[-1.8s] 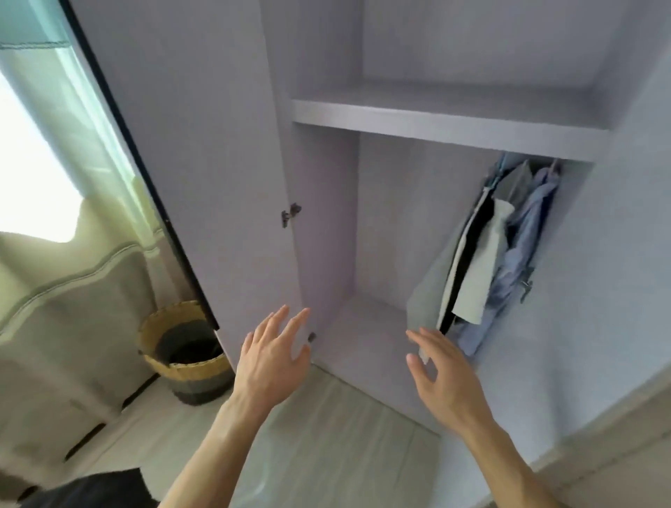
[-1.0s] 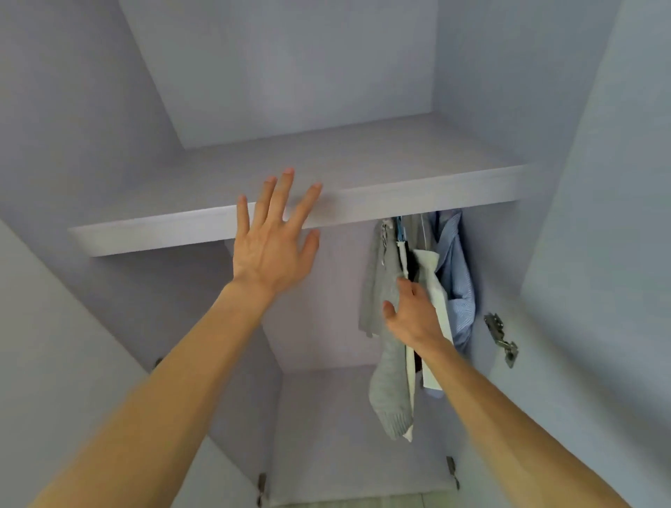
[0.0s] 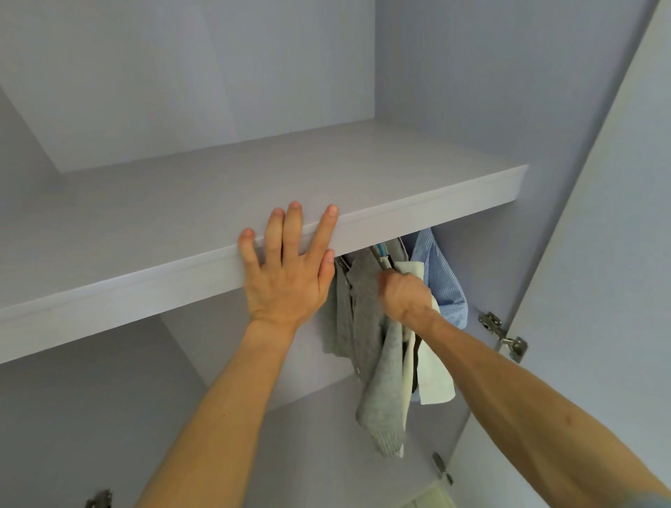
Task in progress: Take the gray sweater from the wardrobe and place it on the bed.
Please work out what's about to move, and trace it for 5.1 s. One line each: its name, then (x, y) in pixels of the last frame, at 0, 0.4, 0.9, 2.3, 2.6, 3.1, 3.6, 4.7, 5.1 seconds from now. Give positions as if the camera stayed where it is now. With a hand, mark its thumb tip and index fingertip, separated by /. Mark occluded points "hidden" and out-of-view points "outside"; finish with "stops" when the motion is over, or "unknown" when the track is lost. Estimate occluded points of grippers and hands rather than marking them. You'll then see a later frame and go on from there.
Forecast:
gray knit sweater on a pink hanger: (374, 346) (382, 353) (420, 433) outside outside hidden hidden hidden hidden
left hand: (322, 245)/(320, 206) (322, 245)/(321, 203) (347, 280)/(344, 227) unknown
right hand: (390, 282)/(389, 282) (415, 275)/(423, 295) (529, 453)/(544, 496) unknown

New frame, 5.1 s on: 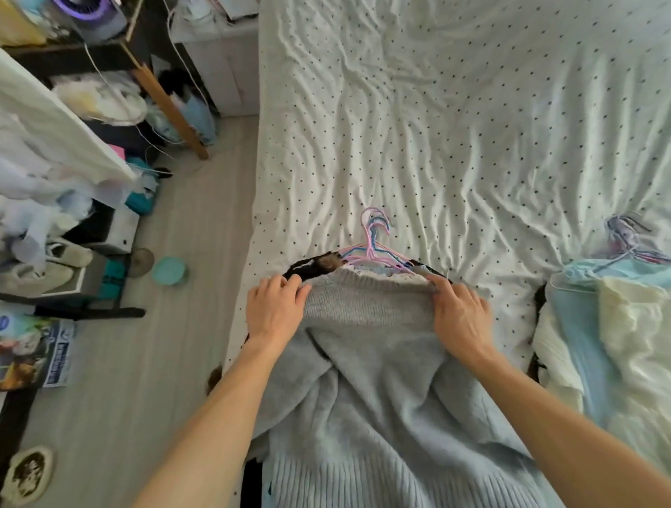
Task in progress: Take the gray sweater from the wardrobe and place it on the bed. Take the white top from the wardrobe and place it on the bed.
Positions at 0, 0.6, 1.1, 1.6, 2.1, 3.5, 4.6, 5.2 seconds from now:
gray knit sweater on a pink hanger: (372, 393) (371, 378) (396, 333) stops
left hand: (306, 288)/(294, 295) (324, 303)/(309, 279) outside unknown
right hand: (440, 297)/(430, 275) (403, 297)/(415, 272) outside unknown

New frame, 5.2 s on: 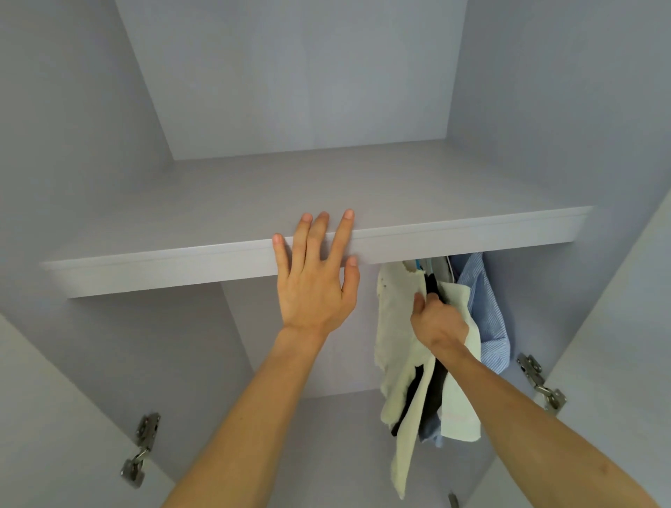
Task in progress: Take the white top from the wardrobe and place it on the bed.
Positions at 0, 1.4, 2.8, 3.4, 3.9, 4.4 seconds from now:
white long-sleeved top on a blue hanger: (401, 340) outside hidden hidden hidden hidden
left hand: (346, 255)/(340, 213) outside unknown
right hand: (422, 293)/(429, 307) outside unknown

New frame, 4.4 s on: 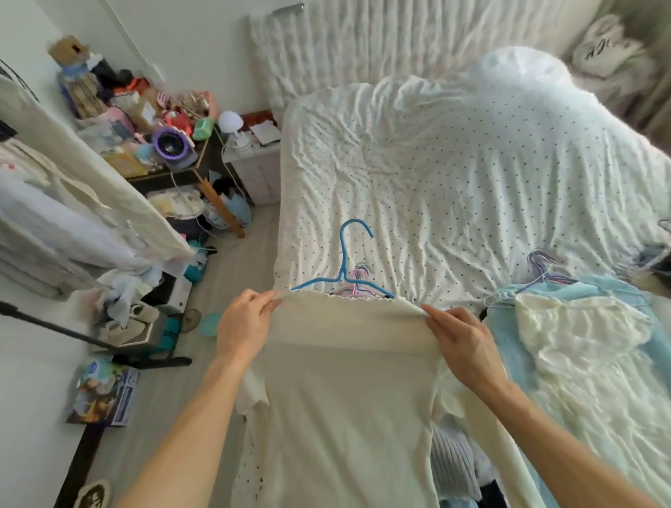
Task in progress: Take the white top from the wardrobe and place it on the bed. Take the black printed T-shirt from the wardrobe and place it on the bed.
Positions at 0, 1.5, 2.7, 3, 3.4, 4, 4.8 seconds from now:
white long-sleeved top on a blue hanger: (346, 403) (350, 386) hidden hidden hidden hidden hidden
left hand: (277, 300)/(278, 290) (337, 359)/(329, 340) unknown
right hand: (429, 322)/(423, 306) (368, 413)/(379, 389) unknown

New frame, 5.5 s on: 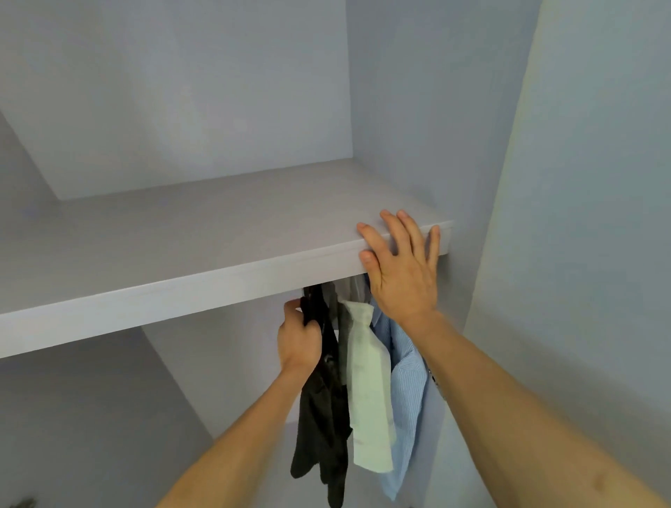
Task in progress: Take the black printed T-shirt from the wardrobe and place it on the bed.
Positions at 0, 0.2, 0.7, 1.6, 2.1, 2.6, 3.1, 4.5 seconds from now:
black butterfly-print T-shirt on a light blue hanger: (322, 398) (316, 407) outside outside hidden hidden hidden hidden
left hand: (307, 325)/(306, 305) (291, 365)/(293, 338) (246, 488)/(265, 441) outside unknown
right hand: (369, 248)/(365, 225) (369, 250)/(365, 229) (373, 346)/(386, 304) unknown

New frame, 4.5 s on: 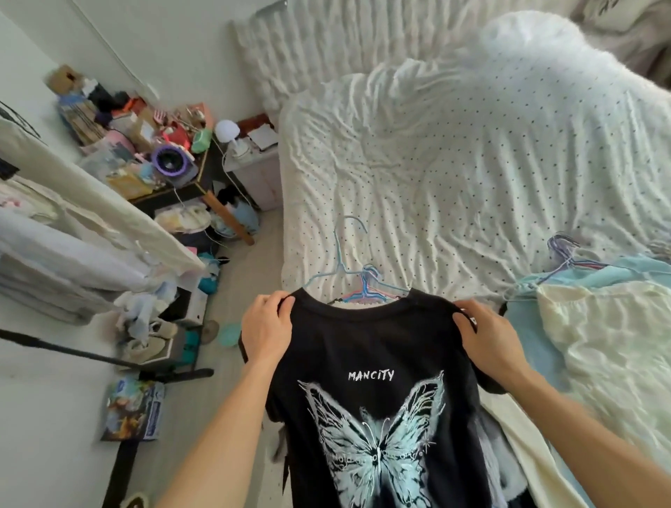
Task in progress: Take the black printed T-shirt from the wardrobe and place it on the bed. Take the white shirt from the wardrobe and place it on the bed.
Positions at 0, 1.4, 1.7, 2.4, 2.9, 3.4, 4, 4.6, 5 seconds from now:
black butterfly-print T-shirt on a light blue hanger: (377, 419) (378, 406) (381, 436) (381, 436) hidden hidden hidden hidden hidden
left hand: (287, 296)/(287, 298) (381, 400)/(368, 376) (422, 507)/(411, 471) outside unknown
right hand: (458, 314)/(451, 308) (413, 464)/(418, 434) outside unknown

